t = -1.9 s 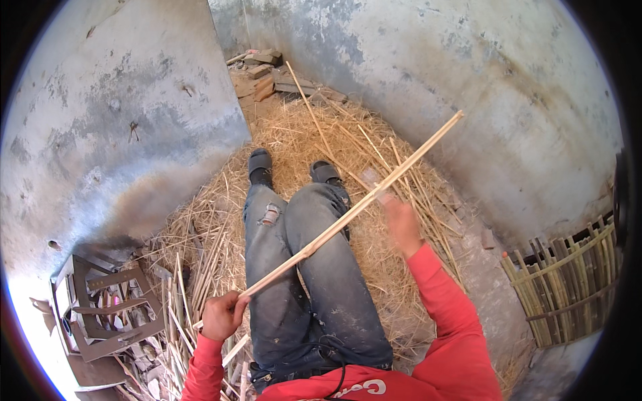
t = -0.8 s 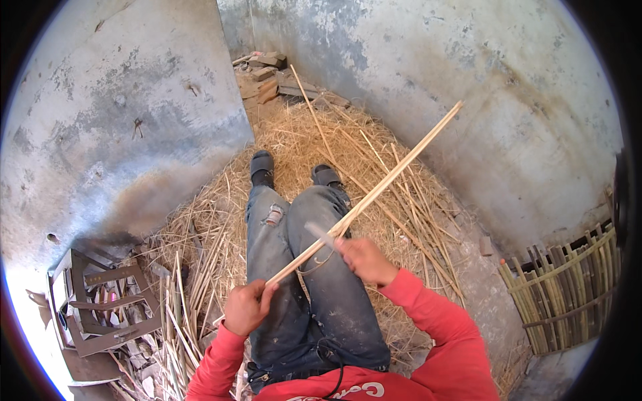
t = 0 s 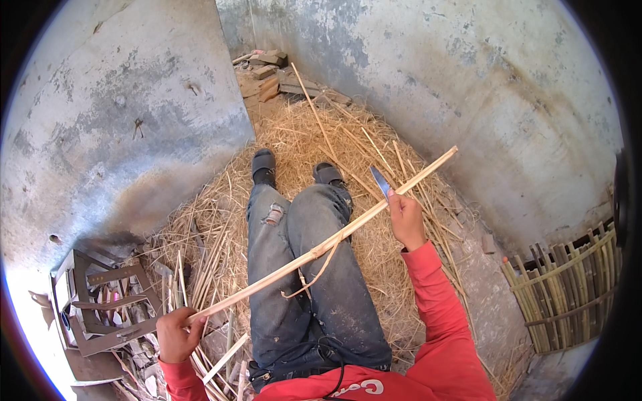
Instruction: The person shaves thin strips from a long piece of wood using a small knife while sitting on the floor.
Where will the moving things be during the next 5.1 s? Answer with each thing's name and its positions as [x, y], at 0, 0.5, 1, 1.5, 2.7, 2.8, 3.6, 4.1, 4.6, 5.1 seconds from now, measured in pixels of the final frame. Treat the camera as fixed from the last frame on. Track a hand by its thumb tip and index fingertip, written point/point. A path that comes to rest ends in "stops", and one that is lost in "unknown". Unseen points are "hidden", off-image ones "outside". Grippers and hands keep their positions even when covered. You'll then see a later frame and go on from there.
long pale bamboo strip: [321, 250] [330, 240] [342, 229] [344, 231] [343, 242] [340, 233] [324, 234] [326, 238] stops
small knife with pink handle: [386, 188] [363, 208] [352, 214] [348, 221] [348, 239] [336, 246] [406, 185] [387, 182] [395, 172] [395, 165]
left hand: [202, 318]/[193, 319] [217, 312]/[209, 325] [228, 308]/[219, 320] [231, 307]/[221, 318] [242, 314]/[228, 327] [250, 311]/[235, 324] [206, 323]/[198, 336] [243, 308]/[239, 309] [221, 325]/[216, 330] [219, 317]/[215, 327]
right hand: [391, 192]/[393, 211] [382, 205]/[378, 220] [378, 214]/[373, 226] [363, 227]/[359, 236] [350, 253]/[358, 248] [339, 260]/[348, 257] [382, 192]/[396, 184] [387, 192]/[384, 197] [401, 180]/[400, 161] [397, 182]/[394, 162]

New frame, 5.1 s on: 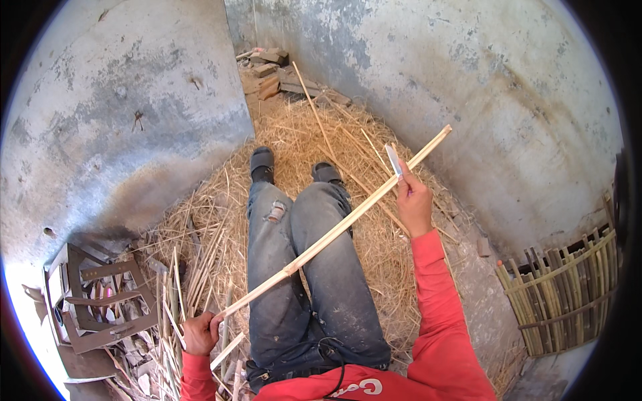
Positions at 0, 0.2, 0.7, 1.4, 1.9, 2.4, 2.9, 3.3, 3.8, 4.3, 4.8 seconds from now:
long pale bamboo strip: [324, 242] [323, 241] [330, 236] [327, 237] [334, 230] [338, 223] [328, 232] [331, 228] [332, 228] [341, 221] [338, 217]
small knife with pink handle: [397, 167] [360, 203] [406, 178] [387, 204] [386, 206] [407, 180] [389, 187] [387, 185] [386, 192] [384, 201] [356, 211]
left hand: [217, 315]/[212, 326] [220, 318]/[215, 327] [224, 309]/[220, 318] [221, 308]/[216, 318] [230, 304]/[227, 314] [232, 298]/[227, 307] [203, 312]/[194, 323] [208, 310]/[200, 321] [212, 306]/[200, 321] [223, 301]/[212, 314] [225, 298]/[214, 313]
right hand: [399, 183]/[396, 164] [377, 207]/[372, 186] [406, 195]/[406, 175] [398, 206]/[396, 188] [395, 215]/[393, 197] [412, 193]/[412, 176] [395, 198]/[393, 183] [382, 207]/[379, 216] [385, 208]/[385, 191] [377, 221]/[375, 203] [368, 225]/[365, 210]

